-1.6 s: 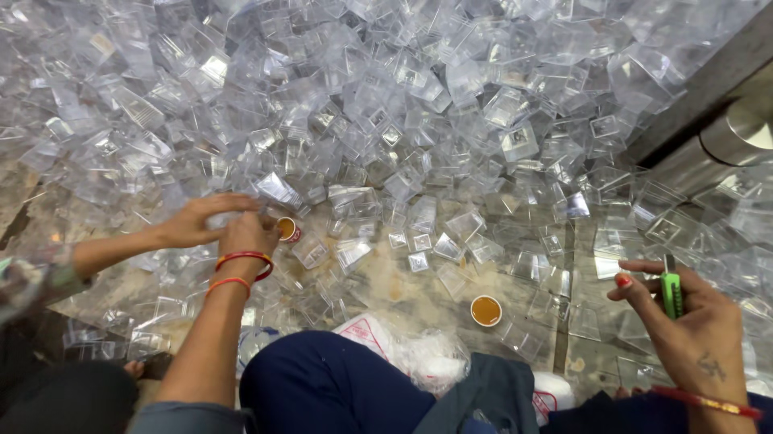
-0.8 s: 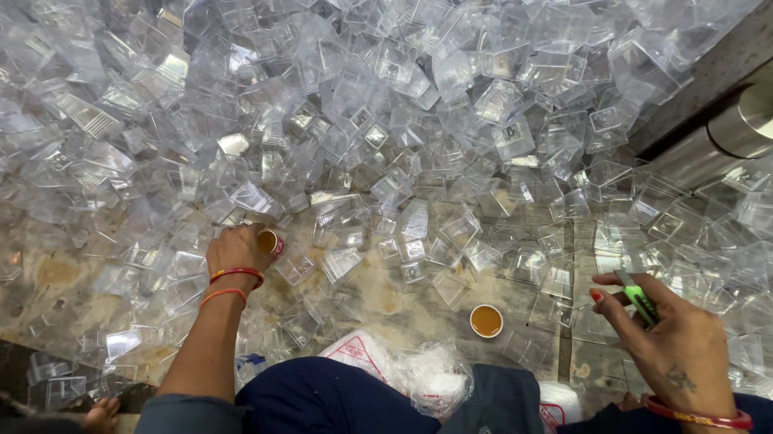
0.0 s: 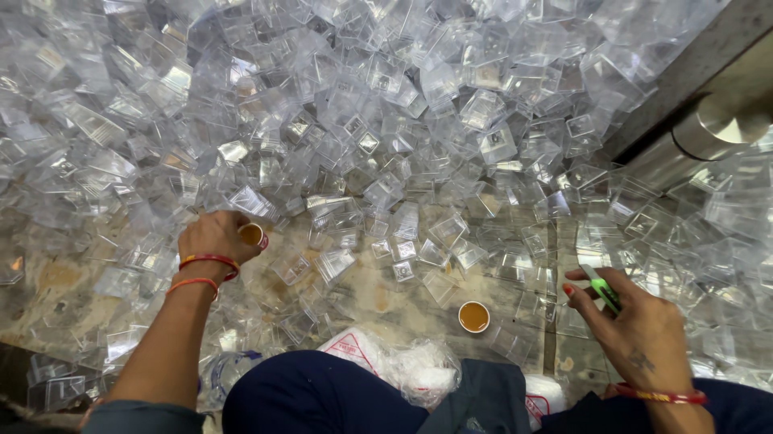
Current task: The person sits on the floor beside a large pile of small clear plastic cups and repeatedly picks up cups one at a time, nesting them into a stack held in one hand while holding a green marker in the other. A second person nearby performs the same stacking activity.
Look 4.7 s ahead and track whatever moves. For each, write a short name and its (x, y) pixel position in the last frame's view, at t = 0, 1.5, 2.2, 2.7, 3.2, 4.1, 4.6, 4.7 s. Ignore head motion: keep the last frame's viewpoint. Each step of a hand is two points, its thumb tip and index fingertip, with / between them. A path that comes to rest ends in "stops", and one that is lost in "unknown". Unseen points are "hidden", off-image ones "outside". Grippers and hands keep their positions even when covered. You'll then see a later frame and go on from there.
small paper cup of tea: (251, 236) outside (645, 300) (626, 305) (659, 304) stops
green utility knife: (605, 295) (574, 358) (496, 354) (504, 355) (541, 359) (504, 344) stops
left hand: (261, 245)/(246, 225) (699, 300)/(709, 270) (597, 303)/(603, 284) (585, 299)/(593, 289) (621, 286)/(631, 253) unknown
right hand: (566, 289)/(575, 276) outside outside outside (756, 357)/(725, 328) (569, 331)/(548, 305) (477, 352)/(483, 328) (476, 352)/(483, 328)

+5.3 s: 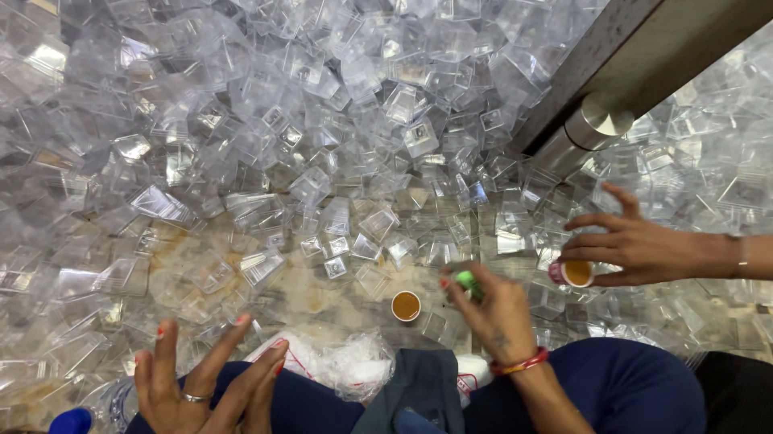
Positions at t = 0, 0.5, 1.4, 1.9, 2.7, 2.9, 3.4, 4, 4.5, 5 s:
green utility knife: (470, 286) (467, 282) (438, 301) (441, 301) (443, 297) (444, 300) (459, 292) (461, 294) (462, 283) (476, 275)
clear plastic cup: hidden hidden hidden (374, 281) (352, 278) (357, 285) hidden hidden hidden hidden
left hand: (279, 363)/(277, 346) (301, 253)/(293, 230) (331, 282)/(337, 265) (317, 283)/(303, 259) (327, 277)/(334, 280) (328, 284)/(335, 285) unknown
right hand: (443, 288)/(447, 276) (443, 284)/(445, 269) (423, 311)/(425, 283) (426, 310)/(428, 284) (426, 305)/(431, 283) (430, 303)/(433, 287) (441, 294)/(442, 282) (442, 297)/(446, 282) (442, 286)/(445, 274) (457, 274)/(455, 263)

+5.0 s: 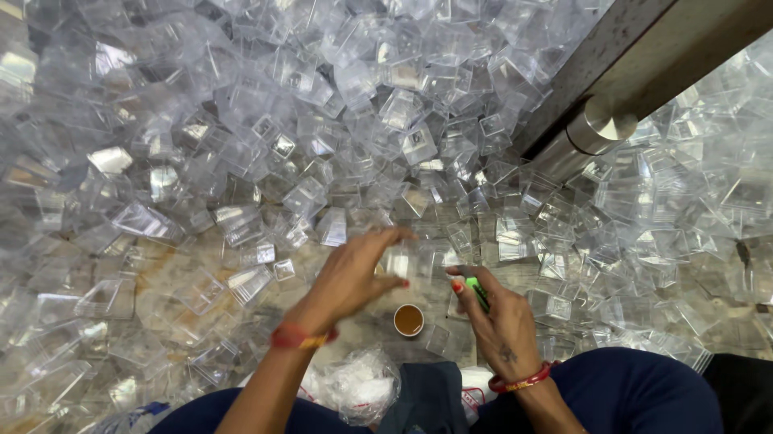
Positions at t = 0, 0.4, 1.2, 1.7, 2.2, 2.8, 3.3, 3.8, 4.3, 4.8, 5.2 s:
green utility knife: (476, 289) (455, 316) outside outside outside (393, 295) (369, 270) (394, 264) (456, 203) (461, 198) (520, 228)
stack of clear plastic cups: (403, 260) (411, 316) outside outside outside (196, 334) (266, 304) (342, 299) (311, 315) (333, 312) (367, 311)
left hand: (405, 288)/(411, 239) (408, 347)/(405, 279) outside/(330, 425) outside outside (146, 341)/(195, 300) (252, 297)/(255, 277) (350, 295)/(325, 261) (276, 294)/(298, 272) (303, 288)/(321, 270) (374, 295)/(368, 267)
right hand: (457, 288)/(455, 277) (425, 350)/(456, 323) outside outside outside (372, 319)/(382, 302) (354, 276)/(357, 266) (375, 269)/(378, 277) (417, 227)/(442, 199) (433, 214)/(464, 181) (483, 224)/(477, 207)

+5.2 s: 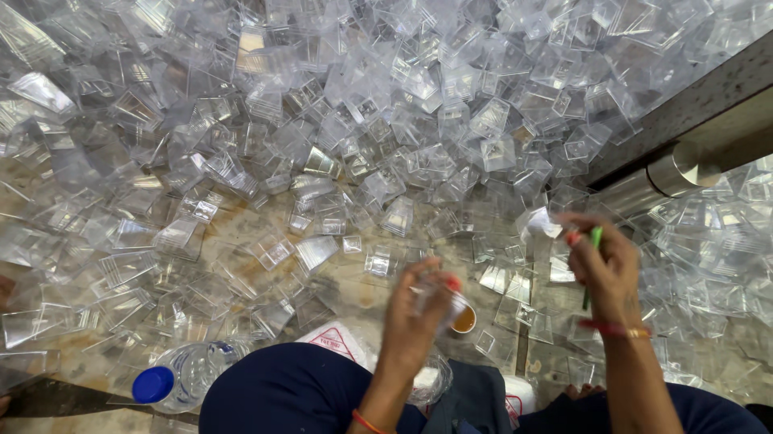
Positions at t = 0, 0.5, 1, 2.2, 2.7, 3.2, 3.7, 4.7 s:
green utility knife: (593, 253) (524, 264) (446, 238) (476, 258) (475, 262) (467, 254) (440, 238) (440, 270)
stack of clear plastic cups: (435, 301) (420, 296) (400, 298) (421, 308) (424, 307) (436, 306) (396, 301) (364, 302)
left hand: (450, 286)/(438, 261) (420, 274)/(421, 255) (373, 264)/(394, 261) (391, 282)/(420, 253) (399, 284)/(426, 256) (432, 275)/(437, 264) (374, 276)/(385, 267) (327, 278)/(344, 269)
right hand: (558, 243)/(550, 226) (487, 261)/(480, 250) (443, 240)/(449, 224) (452, 269)/(473, 283) (452, 274)/(475, 285) (447, 284)/(459, 264) (413, 257)/(413, 245) (425, 301)/(433, 251)

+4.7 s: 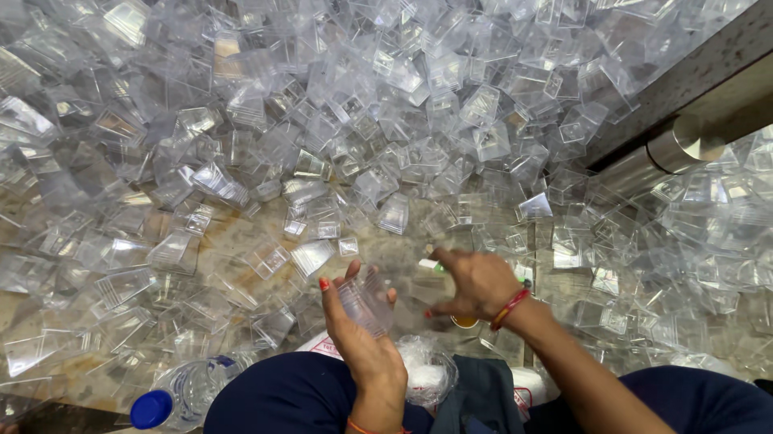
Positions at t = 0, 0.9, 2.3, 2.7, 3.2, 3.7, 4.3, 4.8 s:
green utility knife: (440, 266) (439, 248) (400, 213) (359, 206) (384, 201) (409, 196) (402, 212) (526, 251)
stack of clear plastic cups: (364, 305) (436, 300) (383, 309) (376, 303) (410, 297) (399, 303) (401, 307) (430, 263)
clear plastic cup: hidden hidden hidden hidden hidden (370, 186) (362, 196) (475, 240)
left hand: (324, 285)/(341, 273) (408, 273)/(429, 258) (346, 286)/(363, 274) (338, 283)/(352, 271) (402, 269)/(394, 254) (369, 270)/(382, 264) (377, 269)/(391, 263) (456, 248)/(440, 233)
right hand: (426, 299)/(431, 247) (418, 258)/(417, 249) (375, 218)/(376, 207) (337, 228)/(333, 209) (421, 233)/(421, 257) (399, 210)/(392, 195) (391, 216)/(390, 205) (486, 233)/(485, 231)

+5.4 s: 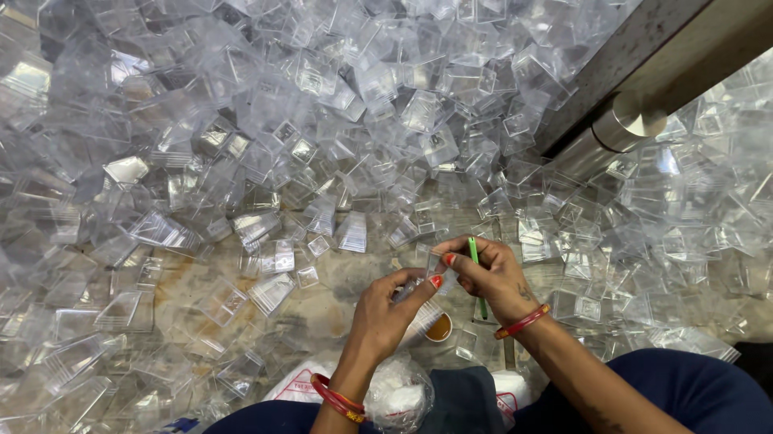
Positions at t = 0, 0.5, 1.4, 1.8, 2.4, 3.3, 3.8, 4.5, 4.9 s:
green utility knife: (477, 268) (476, 267) (479, 229) (483, 221) (492, 227) (499, 264) (480, 244) (509, 235) (501, 242)
stack of clear plastic cups: (419, 312) (417, 312) (379, 283) (391, 283) (419, 296) (386, 273) (450, 295) (412, 247) (426, 258)
left hand: (434, 284)/(425, 278) (433, 284)/(425, 278) (347, 242)/(376, 243) (369, 242)/(388, 241) (427, 261)/(427, 243) (369, 238)/(378, 227) (459, 280)/(451, 244) (404, 212)/(410, 206) (412, 221)/(428, 218)
right hand: (452, 260)/(440, 253) (452, 259)/(437, 252) (457, 245)/(459, 229) (470, 227)/(478, 217) (465, 231)/(458, 228) (473, 290)/(479, 247) (466, 251)/(457, 216) (479, 243)/(494, 230) (480, 242)/(485, 232)

